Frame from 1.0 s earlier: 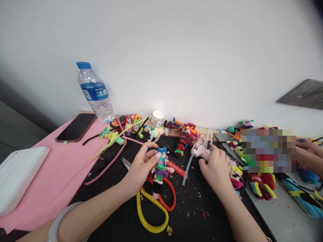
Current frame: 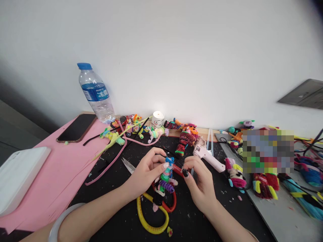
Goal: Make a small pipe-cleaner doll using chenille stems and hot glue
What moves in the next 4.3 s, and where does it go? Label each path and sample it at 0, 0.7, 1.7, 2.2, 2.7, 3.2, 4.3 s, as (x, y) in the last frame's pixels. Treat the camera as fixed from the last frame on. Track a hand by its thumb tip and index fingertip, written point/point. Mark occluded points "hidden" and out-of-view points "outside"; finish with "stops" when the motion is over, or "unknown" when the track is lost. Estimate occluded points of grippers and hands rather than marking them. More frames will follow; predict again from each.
left hand: (169, 163)/(166, 158) (172, 169)/(170, 164) (171, 167)/(167, 161) (172, 168)/(168, 162) (172, 169)/(168, 163) stops
right hand: (185, 171)/(185, 176) (178, 175)/(180, 179) (176, 171)/(178, 175) (176, 173)/(178, 176) (177, 173)/(178, 177) (176, 174)/(178, 178) (177, 172)/(176, 167)

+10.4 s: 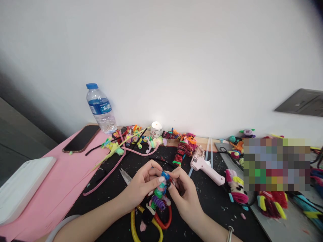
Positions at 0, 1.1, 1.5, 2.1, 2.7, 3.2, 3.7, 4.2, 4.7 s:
pipe-cleaner doll with blue hat and purple skirt: (159, 192) (160, 193) (159, 193) (160, 192) (160, 192) (159, 191) (159, 171) (161, 165) (164, 166)
left hand: (165, 178)/(161, 174) (165, 177)/(160, 174) (165, 178)/(159, 175) (164, 177)/(158, 174) (164, 177)/(159, 174) (164, 175)/(159, 174) (152, 160)/(150, 155) (146, 160)/(151, 150) (146, 152)/(144, 158)
right hand: (169, 181)/(169, 184) (171, 183)/(169, 184) (170, 186)/(170, 189) (170, 182)/(168, 172) (170, 183)/(166, 177) (169, 182)/(163, 179) (176, 178)/(170, 166) (172, 173)/(174, 160) (178, 167)/(179, 156)

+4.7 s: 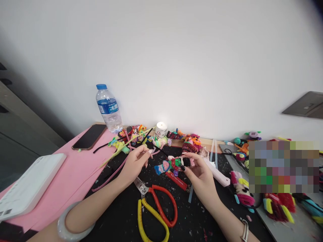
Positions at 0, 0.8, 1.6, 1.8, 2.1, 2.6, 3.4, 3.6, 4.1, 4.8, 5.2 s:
pipe-cleaner doll with blue hat and purple skirt: (171, 165) (170, 173) (169, 167) (164, 168) (164, 169) (162, 170) (167, 171) (168, 172) (169, 173) (166, 170) (165, 170)
left hand: (152, 151)/(151, 158) (157, 157)/(153, 170) (155, 153)/(152, 161) (153, 151)/(148, 160) (149, 147)/(145, 159) (149, 146)/(144, 159) (151, 150)/(149, 165) (153, 151)/(148, 161) (153, 152)/(152, 154) (153, 151)/(155, 153) (148, 147)/(150, 157)
right hand: (184, 166)/(185, 157) (183, 168)/(183, 156) (177, 162)/(177, 151) (168, 159)/(166, 148) (167, 156)/(162, 146) (169, 159)/(161, 152) (176, 162)/(159, 156) (178, 161)/(162, 160) (179, 161)/(164, 159) (174, 160)/(162, 155) (169, 159)/(161, 153)

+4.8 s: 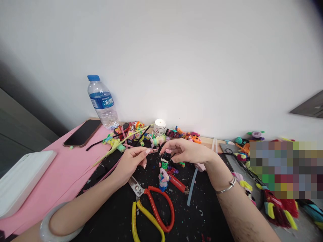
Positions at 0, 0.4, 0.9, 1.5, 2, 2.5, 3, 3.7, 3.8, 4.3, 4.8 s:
pipe-cleaner doll with blue hat and purple skirt: (165, 173) (163, 173) (172, 175) (165, 171) (159, 177) stops
pink pipe cleaner: (154, 150) (154, 150) (154, 150) (154, 150) (137, 150) (149, 154) (149, 145) (172, 160) (171, 161) (179, 155) (203, 169)
black pipe cleaner: (143, 134) (143, 134) (143, 134) (143, 134) (143, 134) (143, 134) (143, 136) (159, 145) (157, 143) (142, 135) (140, 135)
left hand: (151, 150)/(153, 152) (145, 146)/(146, 157) (145, 146)/(146, 157) (149, 149)/(150, 145) (146, 153)/(159, 152) (143, 147)/(145, 143) (140, 148)/(141, 150) (154, 165)/(159, 157) (154, 162)/(158, 156) (142, 147)/(144, 143) (144, 148)/(146, 144)
right hand: (173, 161)/(160, 155) (167, 160)/(159, 153) (166, 153)/(160, 154) (165, 149)/(164, 149) (154, 158)/(151, 159) (176, 134)/(176, 145) (177, 136)/(180, 147) (177, 145)/(180, 150) (174, 145)/(178, 151) (182, 130)/(179, 140) (180, 134)/(175, 138)

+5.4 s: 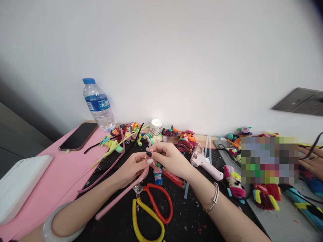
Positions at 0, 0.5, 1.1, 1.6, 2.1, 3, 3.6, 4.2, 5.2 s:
pale pink hot glue gun: (205, 164) (205, 164) (205, 164) (205, 164) (205, 164) (201, 159) (202, 159) (205, 166) (196, 173)
pink pipe cleaner: (129, 189) (149, 204) (142, 204) (146, 203) (150, 209) (160, 202) (159, 199) (173, 207) (182, 208)
left hand: (154, 159)/(154, 166) (163, 170)/(156, 178) (161, 172)/(165, 175) (159, 169)/(164, 169) (161, 173)/(159, 182) (154, 159)/(154, 163) (162, 167)/(161, 166) (164, 171)/(162, 177) (166, 175)/(164, 182)
right hand: (150, 152)/(149, 159) (165, 165)/(161, 167) (168, 172)/(166, 175) (171, 171)/(164, 170) (170, 173)/(162, 171) (206, 158)/(209, 145) (204, 166)/(205, 156) (194, 171)/(193, 167) (188, 180)/(188, 170)

